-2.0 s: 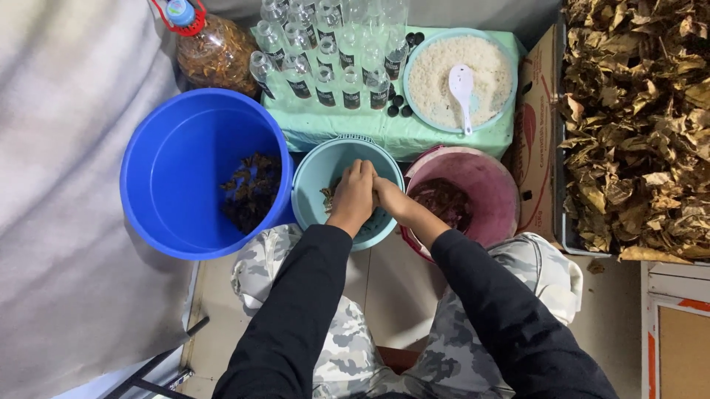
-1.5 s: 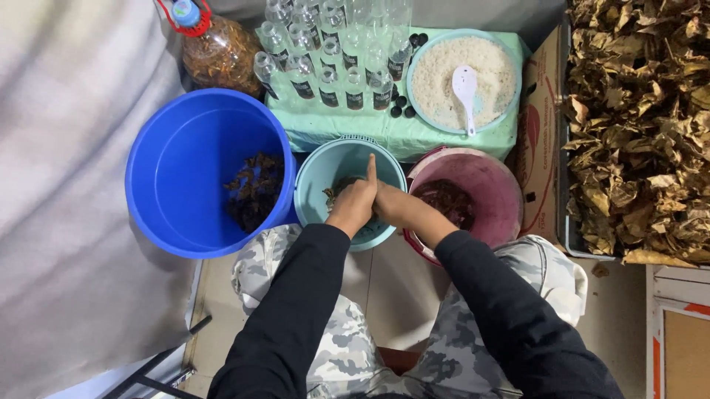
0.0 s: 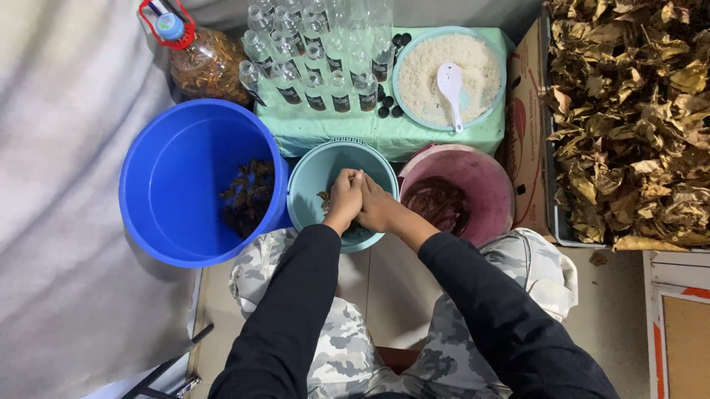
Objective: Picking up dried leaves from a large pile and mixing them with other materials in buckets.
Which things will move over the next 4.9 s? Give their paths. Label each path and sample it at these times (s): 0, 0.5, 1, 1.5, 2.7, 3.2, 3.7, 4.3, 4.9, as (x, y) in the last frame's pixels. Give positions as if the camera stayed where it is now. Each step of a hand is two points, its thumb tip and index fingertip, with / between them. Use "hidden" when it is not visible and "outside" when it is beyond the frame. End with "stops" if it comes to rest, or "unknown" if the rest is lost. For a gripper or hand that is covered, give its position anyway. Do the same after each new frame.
crumpled dried leaves: (356, 180) (365, 203) (365, 205) hidden hidden hidden hidden hidden hidden
left hand: (356, 174)/(362, 177) (355, 200)/(355, 202) (359, 206)/(355, 188) (386, 205)/(384, 168) (522, 164)/(518, 106) (498, 164)/(491, 125) (485, 165)/(481, 128) (403, 190)/(414, 135) (368, 183)/(374, 163)
right hand: (345, 210)/(354, 172) (370, 218)/(368, 202) (371, 219)/(362, 186) (392, 219)/(382, 182) unknown

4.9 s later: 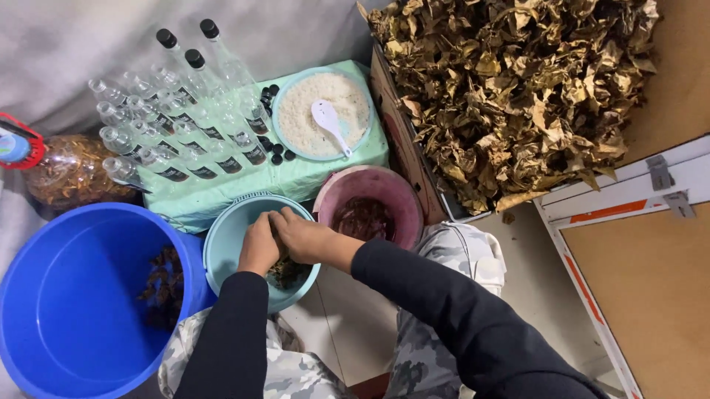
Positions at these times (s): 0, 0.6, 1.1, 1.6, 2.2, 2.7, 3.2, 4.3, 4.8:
dark brown dried leaf: hidden hidden outside outside (274, 151) (267, 214) (280, 235) hidden hidden
left hand: (274, 232)/(274, 211) (291, 225)/(282, 248) (305, 231)/(290, 247) (302, 230)/(286, 242) (270, 186)/(228, 154) (261, 220)/(259, 211) (273, 248)/(280, 210) (299, 206)/(288, 227) (297, 205)/(286, 219)
right hand: (295, 241)/(282, 219) (515, 29)/outside outside outside (316, 156)/(307, 153) (279, 222)/(274, 219) (284, 229)/(284, 230) unknown

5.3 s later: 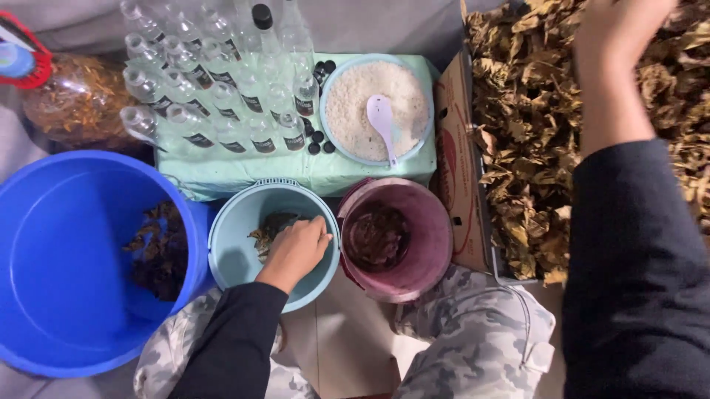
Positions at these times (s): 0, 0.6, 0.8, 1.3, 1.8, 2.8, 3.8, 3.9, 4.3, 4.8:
long brown dried leaf: hidden (326, 263) (312, 272) (318, 275) (336, 253) (340, 255) (301, 265) (299, 266) (296, 269) hidden
small dried leaf: hidden hidden hidden hidden hidden (601, 12) (304, 256) (301, 259) (298, 262) hidden
left hand: (327, 233)/(317, 242) (310, 264)/(318, 236) (297, 265)/(307, 255) (306, 278)/(316, 255) (319, 256)/(312, 265) (319, 259)/(316, 258) (307, 290)/(290, 248) (310, 287)/(290, 250) (285, 270)/(287, 248) (304, 267)/(295, 248)

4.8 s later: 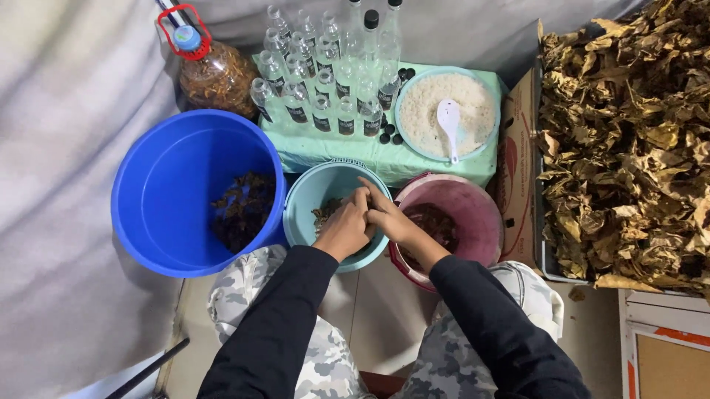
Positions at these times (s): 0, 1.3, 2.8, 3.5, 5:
left hand: (371, 214)/(366, 199) (349, 226)/(348, 230) (350, 218)/(349, 210) (351, 222)/(355, 194) (350, 212)/(350, 212)
right hand: (372, 217)/(359, 175) (365, 237)/(359, 224) (364, 221)/(364, 219) (366, 217)/(366, 208) (358, 208)/(360, 216)

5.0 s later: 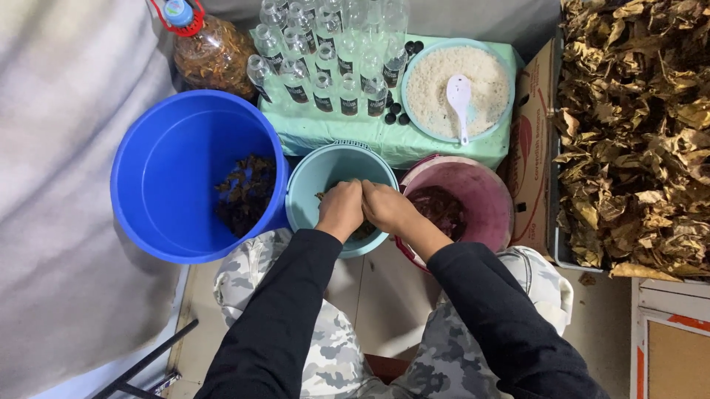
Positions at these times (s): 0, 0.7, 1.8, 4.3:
left hand: (355, 198)/(355, 197) (352, 199)/(355, 186) (375, 206)/(382, 170) (525, 103)/(525, 62)
right hand: (362, 194)/(364, 202) (358, 195)/(363, 196) (382, 199)/(380, 175) (559, 37)/(580, 19)

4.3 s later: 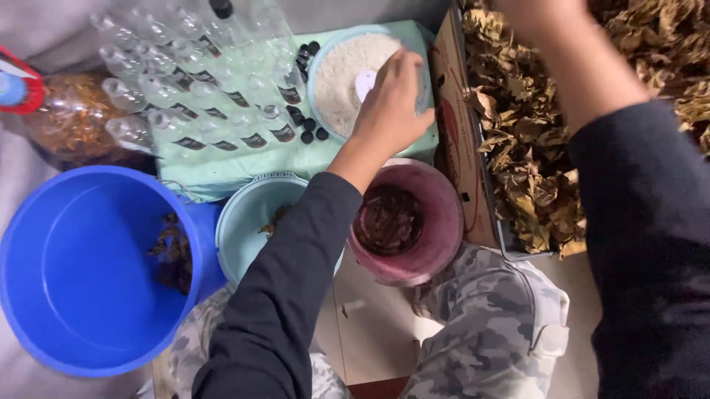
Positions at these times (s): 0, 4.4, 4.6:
left hand: (431, 112)/(418, 67) (374, 247)/(367, 243) (380, 239)/(371, 222)

